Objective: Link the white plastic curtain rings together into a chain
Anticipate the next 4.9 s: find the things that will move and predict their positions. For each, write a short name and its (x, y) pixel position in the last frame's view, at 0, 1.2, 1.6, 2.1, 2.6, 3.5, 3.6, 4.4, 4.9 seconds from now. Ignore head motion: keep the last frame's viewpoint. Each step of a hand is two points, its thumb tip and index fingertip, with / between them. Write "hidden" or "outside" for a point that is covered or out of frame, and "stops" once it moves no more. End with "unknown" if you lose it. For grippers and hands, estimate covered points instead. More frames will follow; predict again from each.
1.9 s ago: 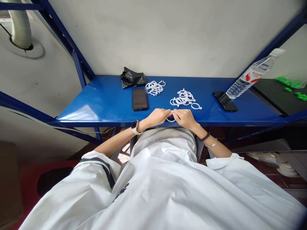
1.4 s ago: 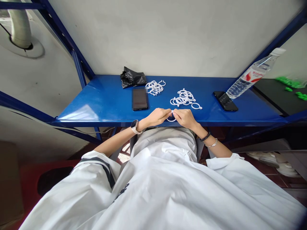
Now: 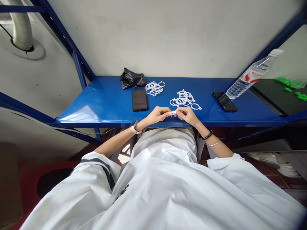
left hand: (174, 113)/(171, 117) (175, 118)/(170, 120) (175, 121)/(170, 121) (175, 120)/(168, 122) (175, 120)/(166, 123) (175, 122)/(167, 123) (175, 123)/(168, 123) (174, 118)/(169, 120) (173, 111)/(171, 113)
right hand: (175, 112)/(175, 117) (173, 119)/(176, 118) (172, 122)/(176, 120) (172, 120)/(174, 120) (174, 119)/(177, 120) (172, 122)/(176, 121) (172, 123)/(176, 122) (171, 117)/(173, 117) (175, 112)/(176, 115)

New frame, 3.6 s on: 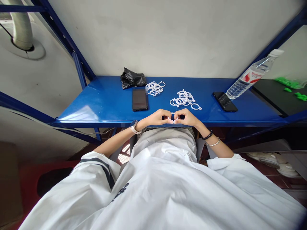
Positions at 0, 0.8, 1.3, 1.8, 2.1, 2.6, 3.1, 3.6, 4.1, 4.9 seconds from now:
white plastic curtain ring: (173, 118) (173, 116) (172, 110) (170, 113) stops
left hand: (175, 123)/(168, 123) (174, 117)/(169, 120) (173, 111)/(171, 113) (171, 107)/(165, 113) (171, 107)/(164, 114) (175, 117)/(171, 110) (174, 116)/(170, 110) (174, 116)/(171, 108) (174, 115)/(170, 109) (174, 117)/(166, 114)
right hand: (172, 122)/(176, 122) (171, 117)/(173, 117) (175, 111)/(176, 114) (173, 112)/(171, 116) (174, 111)/(173, 108) (175, 110)/(175, 109) (171, 113)/(172, 112) (172, 112)/(171, 111) (172, 113)/(171, 113) (175, 110)/(175, 110)

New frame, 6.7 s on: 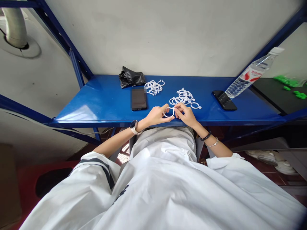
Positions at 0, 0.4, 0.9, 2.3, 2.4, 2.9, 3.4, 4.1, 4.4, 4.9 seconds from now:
left hand: (175, 118)/(167, 113) (174, 117)/(168, 113) (172, 111)/(168, 114) stops
right hand: (174, 109)/(174, 110) (172, 114)/(173, 115) (174, 110)/(175, 113) (174, 110)/(176, 116) (174, 110)/(176, 116) (174, 111)/(176, 116) (173, 111)/(172, 115) (171, 113)/(175, 118) (172, 112)/(174, 116) (174, 110)/(171, 110)

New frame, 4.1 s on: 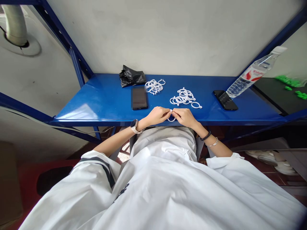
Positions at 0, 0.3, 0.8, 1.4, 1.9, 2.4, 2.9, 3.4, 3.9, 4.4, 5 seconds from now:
white plastic curtain ring: (171, 116) (171, 113) (172, 112) (172, 112) (173, 108) (173, 109) (173, 111) (172, 111) (172, 110) stops
left hand: (171, 112)/(164, 118) (172, 111)/(166, 116) (172, 111)/(169, 116) (173, 113)/(169, 116) (173, 112)/(170, 114) (174, 112)/(171, 114) (174, 114)/(171, 114) (174, 114)/(171, 110) (172, 109)/(171, 107) (170, 106)/(169, 106) (172, 108)/(168, 110)
right hand: (172, 113)/(175, 117) (172, 111)/(174, 116) (174, 109)/(172, 110) (171, 115)/(170, 112) (168, 116)/(170, 102) (168, 116)/(168, 103) (171, 115)/(168, 106) (171, 114)/(168, 106) (170, 114)/(168, 103) (169, 115)/(167, 103) (171, 112)/(167, 109)

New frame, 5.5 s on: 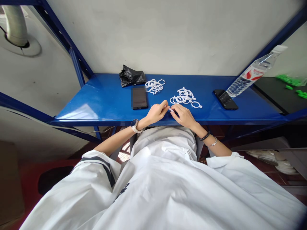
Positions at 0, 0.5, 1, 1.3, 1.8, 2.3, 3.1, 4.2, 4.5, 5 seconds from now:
right hand: (171, 112)/(170, 113) (171, 112)/(170, 114) (171, 113)/(169, 114) (171, 113)/(170, 114) (171, 113)/(170, 113) (172, 112)/(169, 112) (171, 112)/(170, 112) (170, 114)/(169, 105) (169, 114)/(169, 105) (168, 116)/(171, 109)

